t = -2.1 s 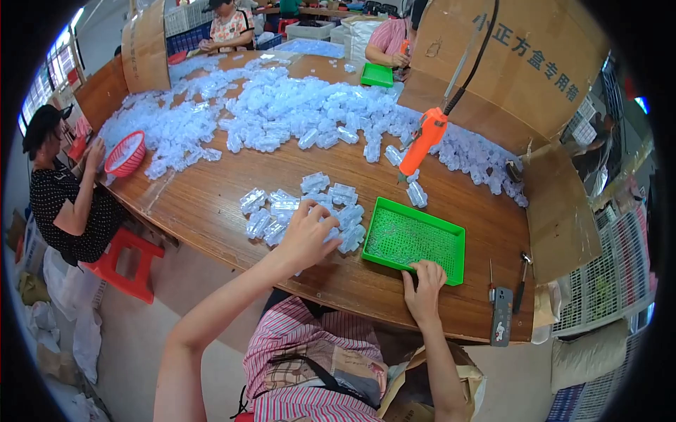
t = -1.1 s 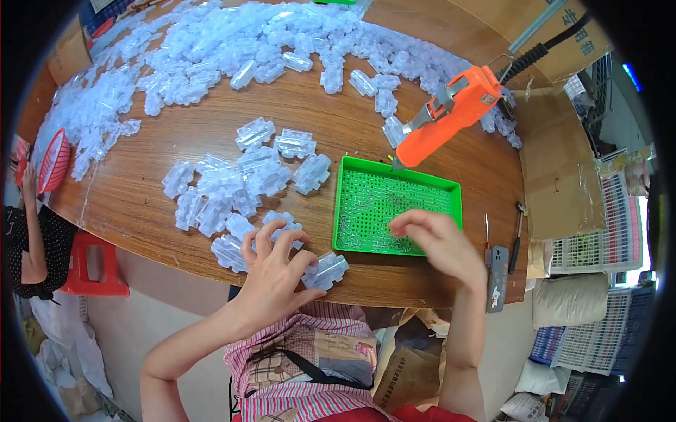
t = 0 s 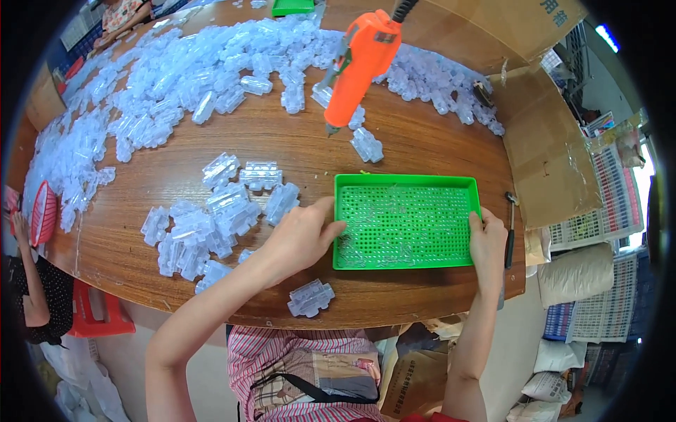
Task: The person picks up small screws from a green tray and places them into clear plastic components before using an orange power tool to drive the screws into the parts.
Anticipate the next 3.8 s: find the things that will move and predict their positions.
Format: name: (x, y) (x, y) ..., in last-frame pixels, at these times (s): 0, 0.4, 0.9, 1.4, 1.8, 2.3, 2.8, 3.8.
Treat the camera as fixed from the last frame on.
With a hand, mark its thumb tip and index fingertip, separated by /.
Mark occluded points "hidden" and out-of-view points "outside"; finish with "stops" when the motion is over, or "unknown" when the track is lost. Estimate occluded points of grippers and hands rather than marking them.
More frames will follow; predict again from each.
green perforated screw tray: (407, 222) (419, 199) (370, 201) stops
clear plastic casing: (311, 299) (311, 299) (311, 299) (339, 282) (368, 277) (388, 263) (396, 259) (396, 259)
clear plastic casing: (248, 256) (248, 256) (271, 276) (296, 284) (322, 281) (352, 265) stops
clear plastic casing: (218, 272) (218, 272) (218, 272) (218, 272) (218, 272) (218, 272) (228, 277) (431, 264)
clear plastic casing: (206, 286) (206, 286) (206, 286) (206, 286) (206, 286) (206, 286) (206, 286) (255, 288)
left hand: (337, 225)/(332, 205) (240, 247)/(231, 209) (262, 284)/(275, 253) (280, 277)/(298, 275) (305, 270)/(296, 256) (332, 284)/(355, 258) (224, 297)/(215, 258) (265, 304)/(254, 258)
right hand: (475, 210)/(473, 204) (470, 207)/(470, 204) (441, 199)/(448, 189) (346, 294)/(355, 273) (367, 292)/(386, 259) (396, 277)/(406, 259) (535, 365)/(537, 347) (433, 267)/(445, 254)

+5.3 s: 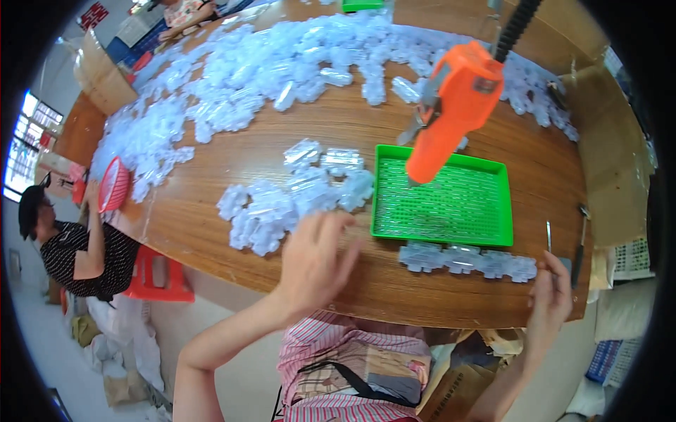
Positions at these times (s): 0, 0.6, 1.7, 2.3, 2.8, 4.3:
clear plastic casing: hidden (335, 240) (372, 256) stops
clear plastic casing: (355, 189) (355, 189) (348, 190) (324, 255) (332, 252) (324, 249)
left hand: (357, 245)/(348, 220) (327, 261)/(327, 209) (305, 233)/(302, 195) (317, 271)/(326, 218) (330, 272)/(342, 226) (354, 193)/(359, 173)
right hand: (542, 278)/(548, 257) (539, 329)/(533, 277) (342, 199)/(352, 175) (424, 208)/(422, 200) (380, 223)/(388, 172) (362, 214)/(358, 203)

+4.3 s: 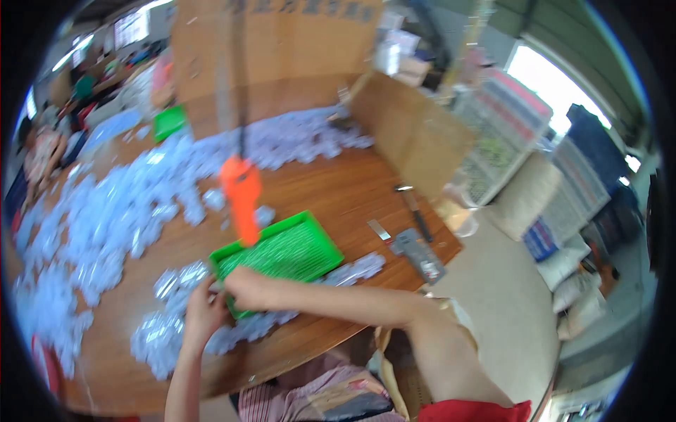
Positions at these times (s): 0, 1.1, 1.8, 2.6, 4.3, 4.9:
handful of small silver screws: hidden (204, 300) (234, 302) (295, 353) (294, 365) (292, 365)
left hand: (224, 289)/(220, 273) (188, 277)/(191, 272) (211, 276)/(226, 261) (277, 327)/(292, 320) (273, 340)/(294, 324) (270, 341)/(290, 324)
right hand: (238, 301)/(232, 296) (240, 294)/(238, 293) (239, 290)/(237, 288) (308, 296)/(309, 291) (316, 315)/(314, 308) (308, 313)/(303, 308)

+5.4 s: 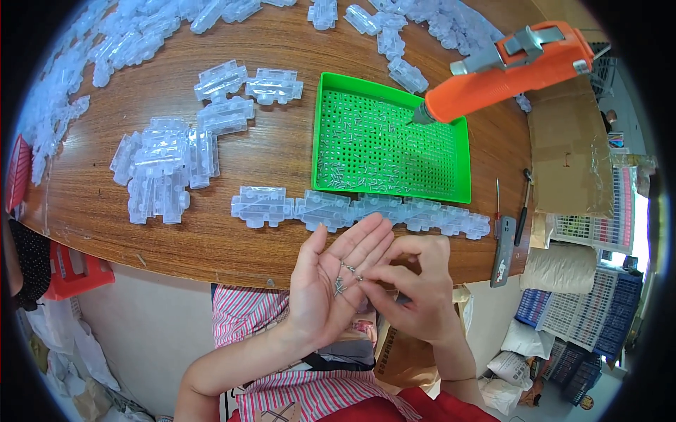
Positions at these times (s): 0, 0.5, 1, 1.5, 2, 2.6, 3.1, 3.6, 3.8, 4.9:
handful of small silver screws: (342, 281) (338, 275) (333, 269) (333, 275) (332, 281) (327, 285) (312, 279) (316, 284) (319, 288) hidden
left hand: (319, 224)/(376, 218) (361, 249)/(378, 253) (359, 245)/(371, 250) (322, 237)/(359, 243) (301, 218)/(375, 231) (333, 243)/(362, 246) (311, 235)/(347, 236) (282, 216)/(368, 235) (286, 216)/(370, 236) (294, 220)/(345, 234)
right hand: (370, 288)/(372, 274) (382, 261)/(384, 251) (377, 252)/(381, 246) (371, 220)/(373, 211) (359, 278)/(357, 267) (364, 249)/(367, 240) (360, 223)/(363, 217) (341, 279)/(338, 267) (339, 281)/(334, 268) (347, 226)/(347, 221)

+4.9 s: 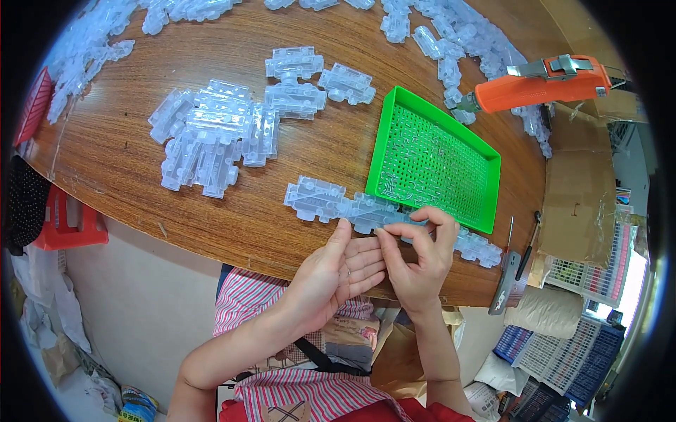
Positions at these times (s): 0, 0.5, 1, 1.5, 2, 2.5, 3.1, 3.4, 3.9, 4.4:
handful of small silver screws: hidden (349, 281) (347, 282) hidden hidden hidden (324, 274) (328, 274) hidden hidden
left hand: (339, 218)/(377, 241) (338, 208)/(400, 237) (334, 209)/(397, 224) (372, 243)/(383, 249) (358, 237)/(370, 245) (314, 210)/(354, 239) (296, 195)/(381, 215) (301, 196)/(381, 213) (348, 241)/(364, 253) (321, 222)/(345, 249)
right hand: (386, 233)/(389, 229) (372, 285)/(370, 272) (365, 275)/(371, 267) (391, 258)/(392, 249) (377, 254)/(380, 247) (366, 221)/(370, 212) (351, 278)/(347, 267) (344, 276)/(343, 267) (371, 262)/(372, 250) (359, 234)/(364, 226)

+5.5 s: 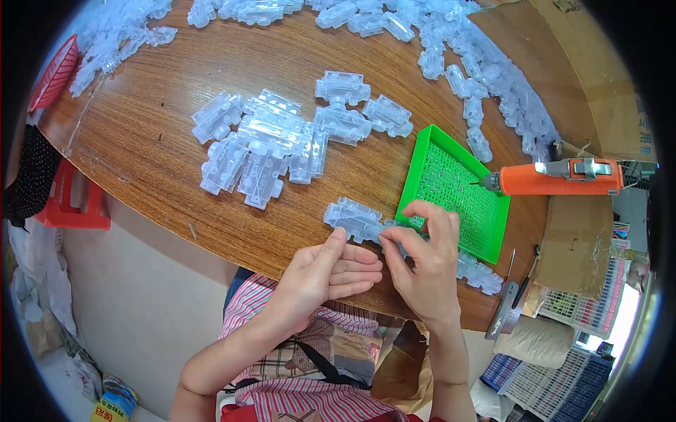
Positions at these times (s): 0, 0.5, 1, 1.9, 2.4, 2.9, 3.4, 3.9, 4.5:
handful of small silver screws: hidden (327, 285) (332, 287) (323, 289) (318, 289) (314, 294) (312, 295) (323, 291) (373, 286)
right hand: (389, 243)/(392, 236) (381, 274)/(382, 263) (344, 289)/(346, 279) (369, 245)/(369, 237) (355, 290)/(350, 282) (357, 263)/(360, 255) (349, 225)/(353, 217) (364, 288)/(366, 278) (383, 310)/(389, 290)

